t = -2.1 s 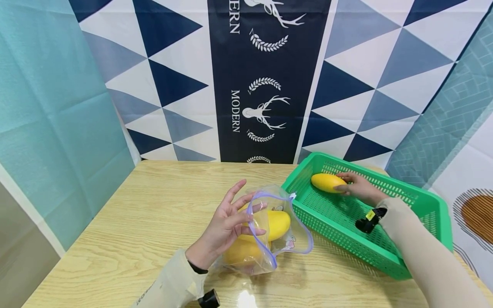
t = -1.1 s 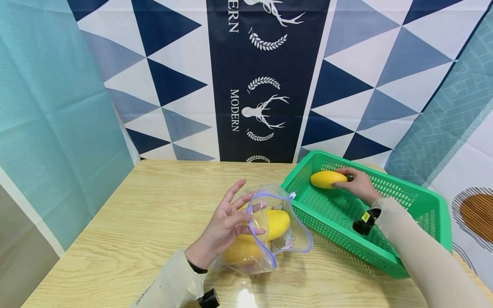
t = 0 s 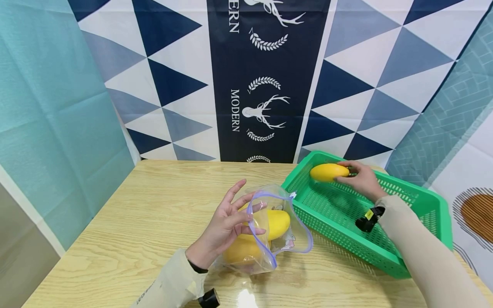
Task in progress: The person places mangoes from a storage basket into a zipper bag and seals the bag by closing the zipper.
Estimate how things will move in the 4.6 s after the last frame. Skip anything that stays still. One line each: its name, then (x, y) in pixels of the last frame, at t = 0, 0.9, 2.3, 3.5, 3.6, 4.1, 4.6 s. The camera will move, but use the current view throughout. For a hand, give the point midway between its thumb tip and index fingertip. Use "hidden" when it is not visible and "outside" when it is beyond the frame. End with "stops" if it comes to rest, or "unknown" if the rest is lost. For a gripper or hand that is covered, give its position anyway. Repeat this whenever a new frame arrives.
yellow mango: (329, 173) (330, 166) (327, 155) (317, 163) (316, 164) (313, 173) (311, 189)
right hand: (345, 172) (346, 165) (346, 155) (339, 163) (337, 165) (337, 175) (336, 190)

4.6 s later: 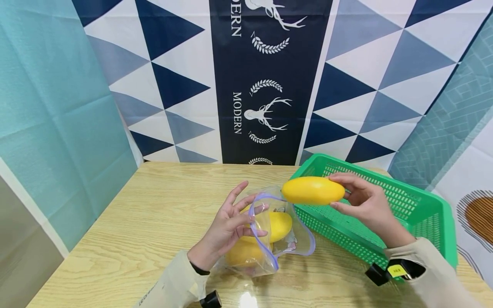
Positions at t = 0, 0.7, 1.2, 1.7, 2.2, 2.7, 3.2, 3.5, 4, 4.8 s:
yellow mango: (313, 191) (312, 206) (303, 217) (293, 227) (289, 229) (284, 231) (278, 232) (275, 232) (262, 257) (261, 259)
right hand: (338, 192) (338, 207) (329, 217) (318, 227) (313, 228) (307, 232) (298, 232) (293, 232) (285, 234) (292, 227)

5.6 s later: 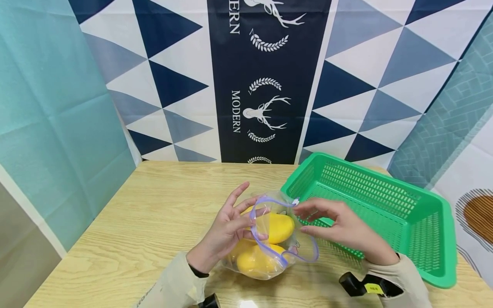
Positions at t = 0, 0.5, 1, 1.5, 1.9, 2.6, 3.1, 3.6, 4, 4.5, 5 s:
yellow mango: (260, 259) (260, 259) (260, 259) (260, 259) (259, 258) (257, 253) (257, 248) (257, 244) (260, 241) (261, 237) (260, 230)
clear zipper bag with purple zip: (265, 238) (264, 238) (265, 238) (265, 238) (263, 235) (262, 229) (260, 224) (258, 219) (259, 215) (257, 210) (256, 204)
left hand: (259, 201) (259, 201) (259, 201) (259, 201) (255, 198) (247, 193) (241, 189) (233, 184) (231, 181) (226, 174) (226, 163)
right hand: (306, 220) (308, 223) (308, 238) (307, 237) (306, 230) (300, 213) (297, 203) (297, 190) (299, 181) (296, 169) (296, 162)

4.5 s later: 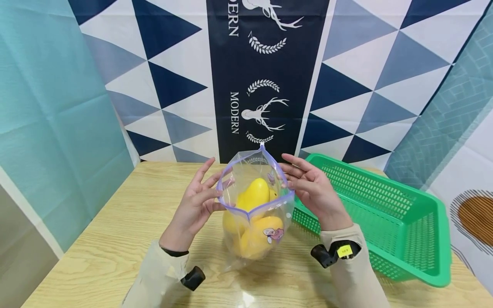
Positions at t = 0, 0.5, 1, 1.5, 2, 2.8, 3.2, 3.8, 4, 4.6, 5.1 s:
yellow mango: (259, 236) (258, 229) (254, 226) (254, 226) (255, 228) (255, 228) (255, 228) (256, 228) (254, 228) (249, 229) (249, 229)
clear zipper bag with purple zip: (255, 210) (254, 204) (252, 202) (252, 202) (253, 203) (253, 204) (253, 204) (253, 203) (252, 203) (246, 203) (247, 202)
left hand: (225, 174) (225, 163) (222, 160) (224, 160) (224, 161) (225, 161) (225, 160) (222, 159) (220, 159) (217, 157) (223, 161)
right hand: (294, 169) (293, 162) (288, 157) (288, 157) (294, 154) (286, 135) (273, 140) stops

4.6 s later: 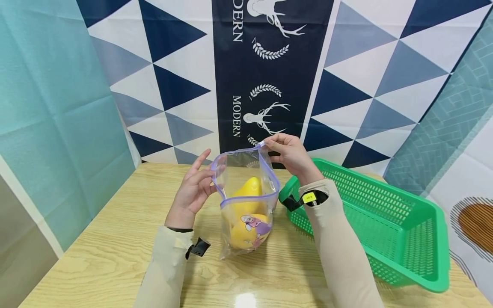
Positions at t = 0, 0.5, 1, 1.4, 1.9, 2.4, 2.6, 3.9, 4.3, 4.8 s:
yellow mango: (250, 231) (250, 231) (251, 231) (254, 232) (249, 230) (237, 228) (230, 225) hidden hidden hidden
clear zipper bag with purple zip: (247, 205) (248, 205) (250, 205) (253, 205) (249, 202) (244, 197) (241, 195) (241, 199) stops
left hand: (219, 159) (225, 163) (240, 182) (251, 210) (232, 206) (213, 190) (207, 185) (194, 168) (198, 165) (201, 164)
right hand: (273, 143) (276, 141) (278, 142) (280, 142) (285, 142) (292, 147) (296, 151) (307, 163) (306, 164) (301, 166)

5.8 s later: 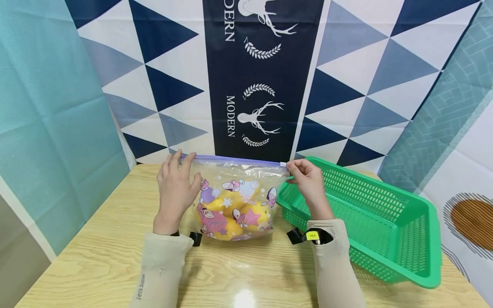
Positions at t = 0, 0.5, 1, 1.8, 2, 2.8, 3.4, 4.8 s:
left hand: (204, 164) (235, 163) (266, 164) (291, 164) (291, 164) (293, 165) (288, 164) (271, 165)

